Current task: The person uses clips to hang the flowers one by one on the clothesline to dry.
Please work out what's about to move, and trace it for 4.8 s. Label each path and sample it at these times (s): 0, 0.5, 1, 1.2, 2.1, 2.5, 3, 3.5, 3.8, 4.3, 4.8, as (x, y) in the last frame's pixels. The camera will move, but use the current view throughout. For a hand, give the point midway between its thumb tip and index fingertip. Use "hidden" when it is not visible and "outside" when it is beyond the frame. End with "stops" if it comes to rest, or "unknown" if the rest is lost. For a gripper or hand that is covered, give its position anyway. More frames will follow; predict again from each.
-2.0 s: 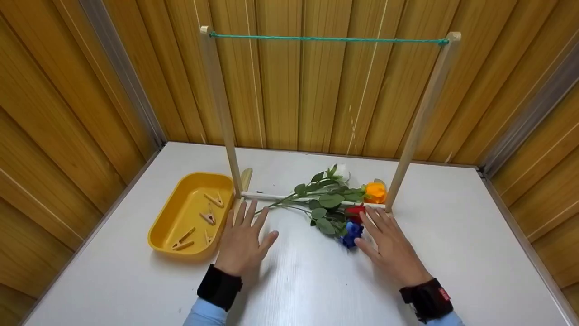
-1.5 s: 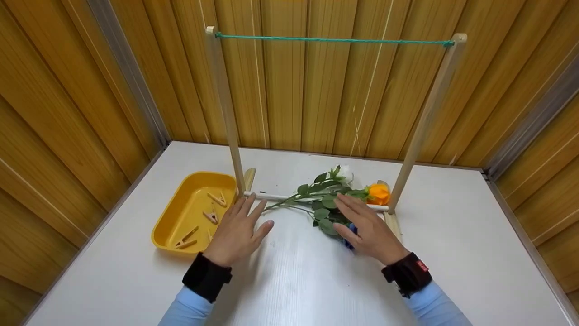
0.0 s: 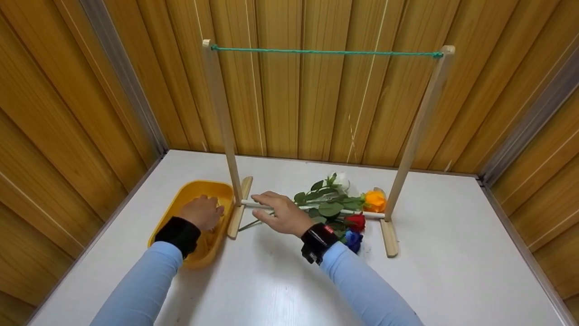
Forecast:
pink clothespin: hidden hidden hidden hidden hidden hidden (266, 197) (285, 212) (288, 217) (289, 225) (289, 232)
left hand: (224, 210) (222, 222) (220, 228) (220, 227) (230, 207) (248, 202) (273, 208) (291, 221) (296, 226) (298, 230) (298, 236)
right hand: (256, 207) (242, 218) (233, 224) (233, 224) (247, 214) (261, 206) (279, 210) (290, 221) (295, 226) (297, 233) (296, 237)

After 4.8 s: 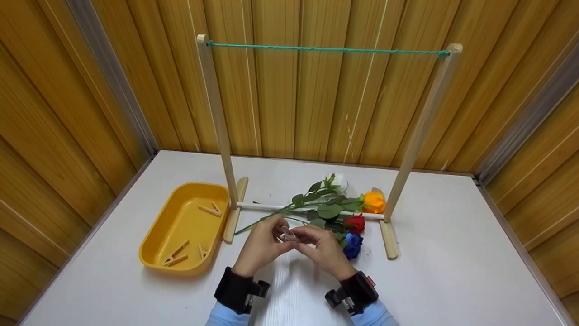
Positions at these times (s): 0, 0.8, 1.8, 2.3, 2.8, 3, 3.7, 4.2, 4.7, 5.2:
pink clothespin: (289, 237) (284, 227) (266, 218) (267, 218) (267, 217) (267, 218) (270, 218) (272, 219) stops
blue rose: (348, 243) (348, 243) (354, 240) (350, 246) (346, 252) (349, 260) (362, 255) (366, 256) stops
left hand: (298, 240) (293, 229) (276, 219) (275, 219) (275, 218) (275, 218) (278, 219) (279, 220) stops
right hand: (295, 241) (306, 236) (322, 236) (325, 228) (333, 229) (334, 235) (331, 257) (330, 254) (318, 256) (316, 258)

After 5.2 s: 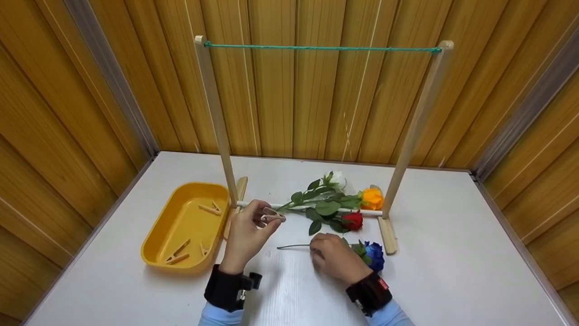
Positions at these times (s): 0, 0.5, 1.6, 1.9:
pink clothespin: (273, 216) (274, 217) (321, 169) (334, 146)
blue rose: (365, 254) (370, 251) (364, 231) (372, 218)
left hand: (281, 218) (283, 218) (333, 175) (345, 153)
right hand: (315, 254) (324, 241) (361, 194) (370, 178)

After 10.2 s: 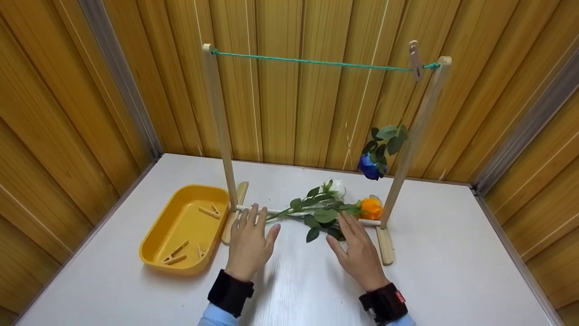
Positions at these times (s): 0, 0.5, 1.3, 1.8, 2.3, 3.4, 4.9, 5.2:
yellow clothespin: (175, 255) (175, 255) hidden hidden hidden hidden (289, 231) (293, 231)
left hand: (276, 219) (260, 217) (222, 227) (206, 244) (203, 251) (202, 232) (281, 223) (297, 228)
right hand: (338, 229) (313, 227) (274, 224) (252, 231) (235, 245) (230, 252) (295, 239) (302, 239)

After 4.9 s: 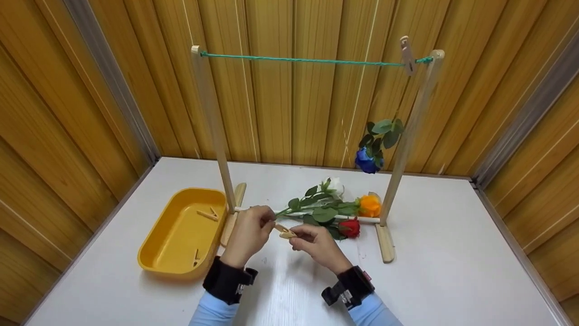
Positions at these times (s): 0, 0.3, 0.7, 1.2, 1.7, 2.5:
left hand: (279, 224) (295, 228) (296, 234) (296, 243) (292, 237) unknown
right hand: (293, 240) (300, 239) (304, 236) (304, 238) (311, 233) unknown

